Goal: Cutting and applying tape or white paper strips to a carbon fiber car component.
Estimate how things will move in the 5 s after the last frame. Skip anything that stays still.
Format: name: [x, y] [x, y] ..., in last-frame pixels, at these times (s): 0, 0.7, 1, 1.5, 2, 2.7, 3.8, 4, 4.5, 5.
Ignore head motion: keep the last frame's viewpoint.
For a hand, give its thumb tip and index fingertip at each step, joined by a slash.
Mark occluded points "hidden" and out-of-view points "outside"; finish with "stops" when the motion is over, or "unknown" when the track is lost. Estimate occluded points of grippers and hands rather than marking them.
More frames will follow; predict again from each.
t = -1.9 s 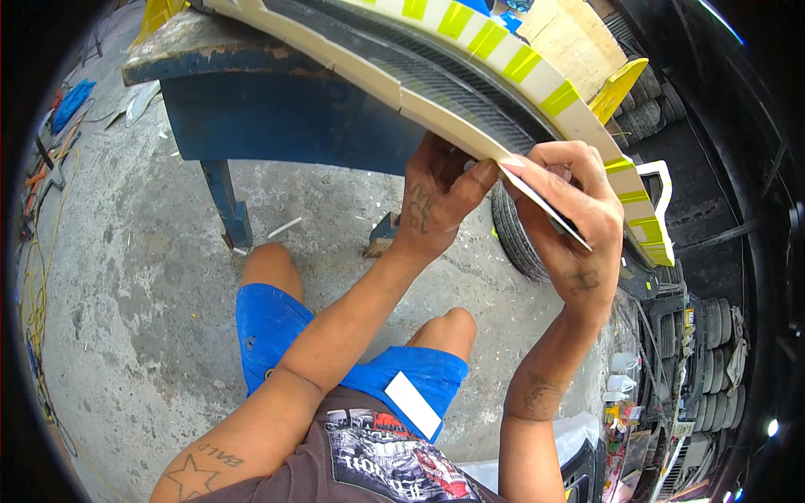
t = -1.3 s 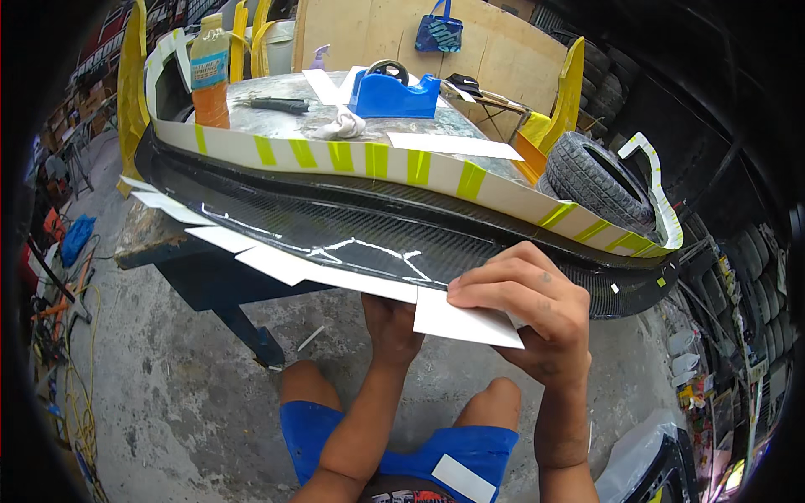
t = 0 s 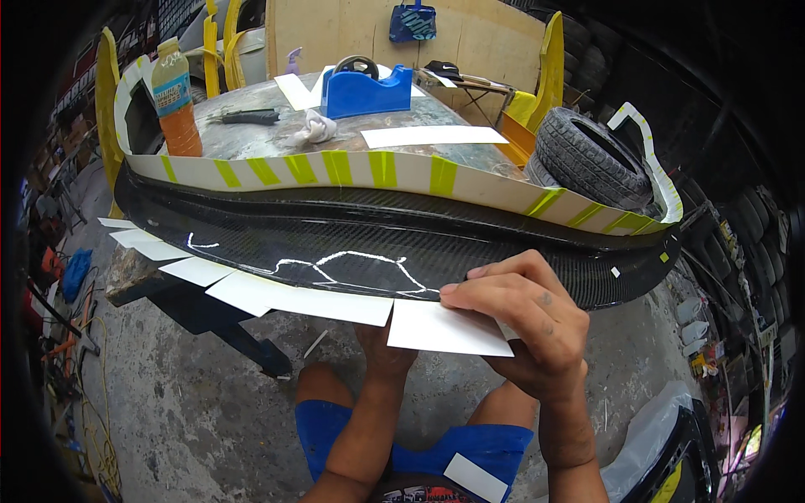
black and yellow scissors: hidden hidden hidden hidden hidden [358, 463] [360, 483] [355, 482] [275, 489] [456, 499]
wide white paper card: [447, 328] [437, 324] [442, 325] [471, 293] [476, 290] [443, 297] [375, 337] [358, 339] [350, 351] [331, 359]
left hand: [424, 306]/[405, 287] [420, 302]/[408, 290] [422, 314]/[406, 297] [407, 293]/[391, 248] [414, 293]/[398, 239] [362, 481]/[355, 470] [366, 494]/[354, 483] [362, 495]/[349, 484] outside/[272, 488] [464, 418]/[382, 397]
right hand: [458, 320]/[446, 279] [439, 323]/[450, 280] [455, 334]/[435, 290] [432, 313]/[399, 287] [434, 311]/[406, 284] [483, 311]/[475, 296] [415, 354]/[426, 294] [398, 348]/[413, 293] [378, 352]/[392, 315] [369, 346]/[377, 321]

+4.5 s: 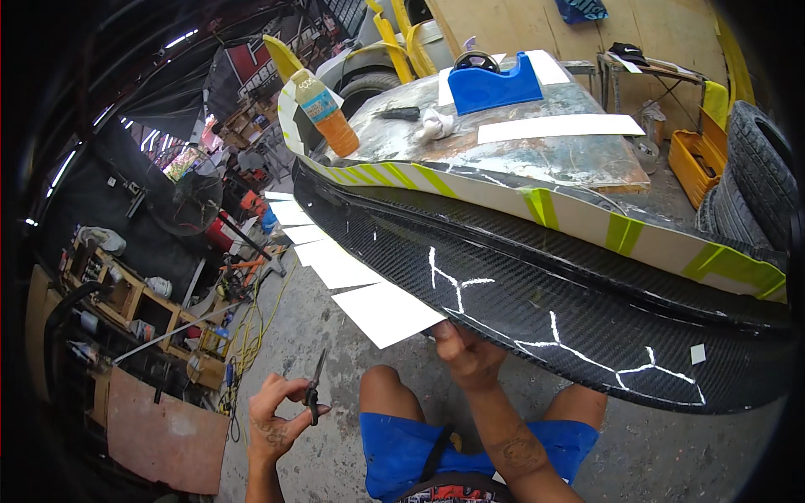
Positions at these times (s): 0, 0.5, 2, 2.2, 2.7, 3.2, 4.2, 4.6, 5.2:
black and yellow scissors: [313, 387] [246, 362] [328, 354] [331, 355] [193, 315] [220, 341] [259, 424] [258, 391] [261, 365]
narrow white paper strip: [499, 478] [499, 478] [499, 478] [499, 478] [499, 478] [499, 478] outside [391, 492] [391, 426]
wide white paper card: [386, 313] [387, 311] [419, 312] [418, 310] [390, 314] [396, 305] stops
left hand: [325, 410]/[311, 384] [343, 375]/[268, 307] [383, 346]/[331, 307] [386, 348]/[334, 309] [293, 353]/[233, 284] [241, 368]/[242, 315] [214, 462]/[272, 454] [210, 412]/[263, 423] [187, 373]/[232, 384]

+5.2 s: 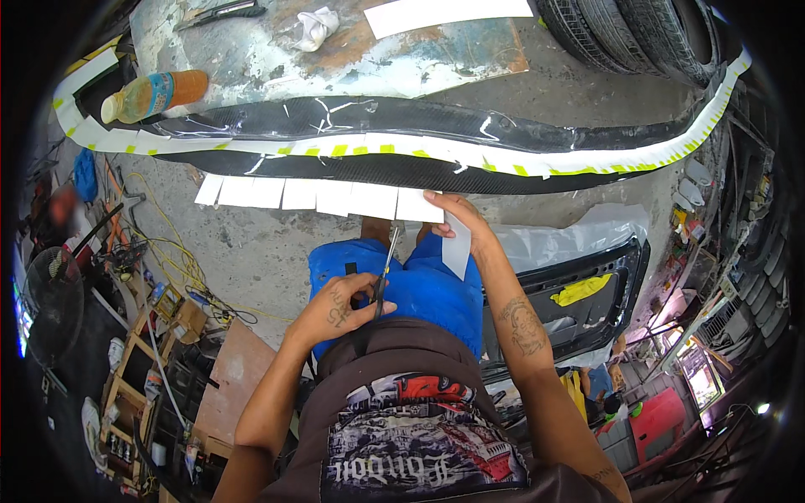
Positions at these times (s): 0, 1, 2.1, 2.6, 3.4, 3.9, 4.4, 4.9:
black and yellow scissors: [386, 272] [387, 54] [414, 64] [408, 68] [409, 69] [411, 70] [380, 31] [380, 190]
narrow white paper strip: [457, 246] [422, 253] hidden hidden hidden hidden hidden [382, 226]
left hand: [389, 310]/[381, 290] [395, 79]/[395, 52] [417, 95]/[415, 81] [415, 93]/[414, 82] [414, 96]/[415, 83] [416, 98]/[415, 84] [380, 53]/[388, 42] [368, 221]/[383, 180]
right hand: [426, 192]/[427, 211] [400, 204]/[392, 208] [407, 184]/[401, 192] [417, 178]/[409, 185] [412, 178]/[406, 180] [401, 180]/[398, 180] [397, 182]/[397, 182] [396, 191]/[392, 182]

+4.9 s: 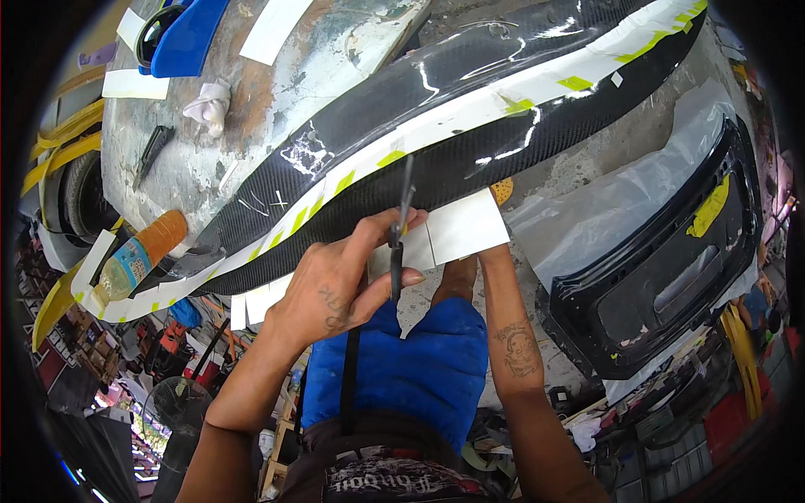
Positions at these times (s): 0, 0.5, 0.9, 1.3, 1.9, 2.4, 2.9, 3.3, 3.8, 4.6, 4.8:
black and yellow scissors: [400, 230] [415, 345] [462, 340] [211, 201] [388, 14] [401, 21] [401, 21] [402, 18] [416, 20] [409, 11] [408, 6]
narrow white paper strip: [460, 255] [509, 274] [546, 265] [535, 255] [504, 218] [510, 223] [515, 226] hidden hidden hidden hidden
left hand: [406, 280]/[396, 215] [422, 393]/[428, 339] [462, 390]/[463, 347] [339, 220]/[287, 153] [427, 52]/[407, 31] [446, 65]/[416, 43] [442, 70]/[414, 44] [445, 70]/[416, 43] [443, 74]/[428, 42] [437, 63]/[419, 34] [436, 63]/[418, 34]
right hand: [451, 208]/[444, 198] [496, 221]/[479, 217] [489, 187]/[487, 203] [488, 210]/[483, 203] [462, 212]/[459, 174] [459, 222]/[457, 182] [467, 221]/[461, 188] [468, 219]/[461, 185] [471, 213]/[465, 182] [446, 215]/[444, 189] [446, 207]/[445, 182]

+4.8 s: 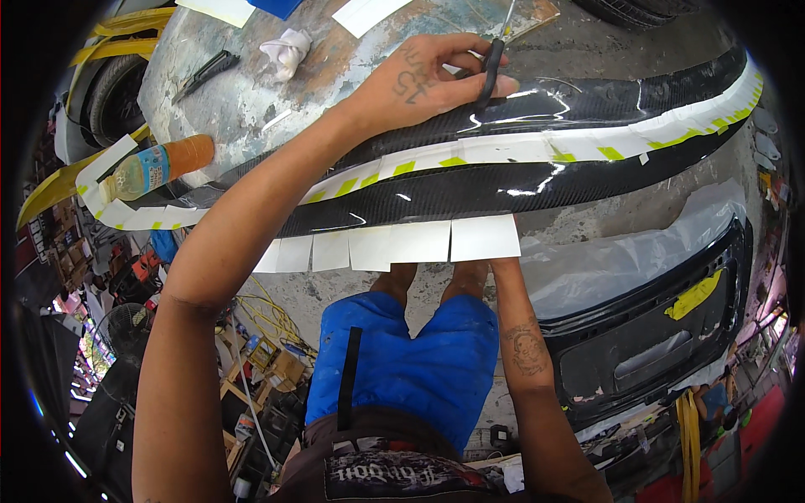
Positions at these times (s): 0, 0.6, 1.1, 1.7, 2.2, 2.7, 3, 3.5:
black and yellow scissors: [501, 40] [470, 13] [219, 195] [319, 308] [336, 328] [267, 88] [346, 66] [353, 79]
narrow white paper strip: hidden hidden [444, 269] hidden hidden hidden hidden [419, 263]
left hand: [507, 97]/[497, 65] [490, 60]/[480, 35] [250, 264]/[266, 193] [338, 360]/[339, 311] [350, 376]/[352, 331] [283, 112]/[284, 74] [348, 118]/[359, 81] [352, 136]/[361, 92]
right hand: [459, 220]/[465, 198] [436, 231]/[442, 210] [428, 235]/[435, 214] unknown

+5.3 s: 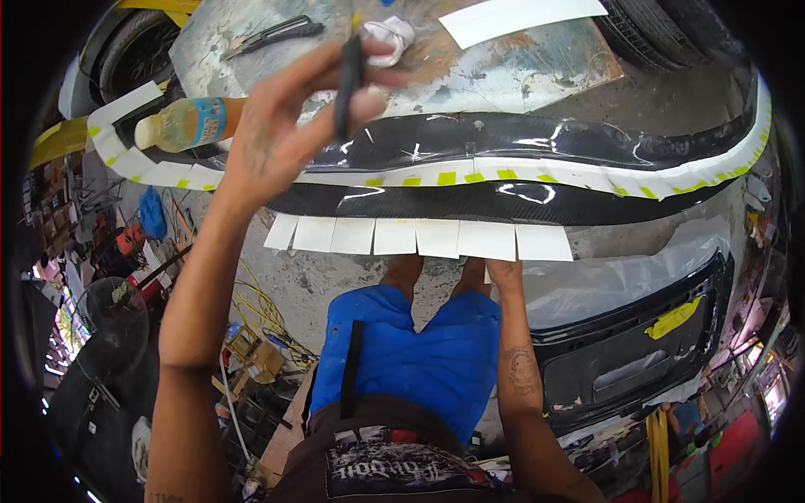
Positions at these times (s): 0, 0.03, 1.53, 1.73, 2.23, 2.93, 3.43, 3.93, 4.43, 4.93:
black and yellow scissors: [352, 50] [337, 62] [547, 282] [549, 280] [552, 271] [553, 269] [545, 350] [470, 48] [494, 44] [494, 44]
narrow white paper strip: [488, 274] [493, 276] [591, 299] [591, 298] [592, 298] [590, 299] [582, 295] [574, 310] [539, 307] [573, 305]
left hand: [395, 103]/[399, 50] [377, 131]/[381, 69] [561, 296]/[525, 308] [560, 299]/[527, 309] [558, 289]/[530, 303] [558, 291]/[534, 303] [540, 384]/[514, 360] [452, 71]/[454, 60] [494, 245]/[527, 217] [536, 301]/[553, 260]
right hand: [474, 238]/[478, 226] [479, 241]/[482, 230] [543, 225]/[548, 242] [542, 226]/[547, 241] [542, 224]/[554, 241] [542, 226]/[548, 241] [546, 210]/[535, 232] [559, 215]/[535, 236] [578, 221]/[523, 228] [596, 243]/[569, 246]

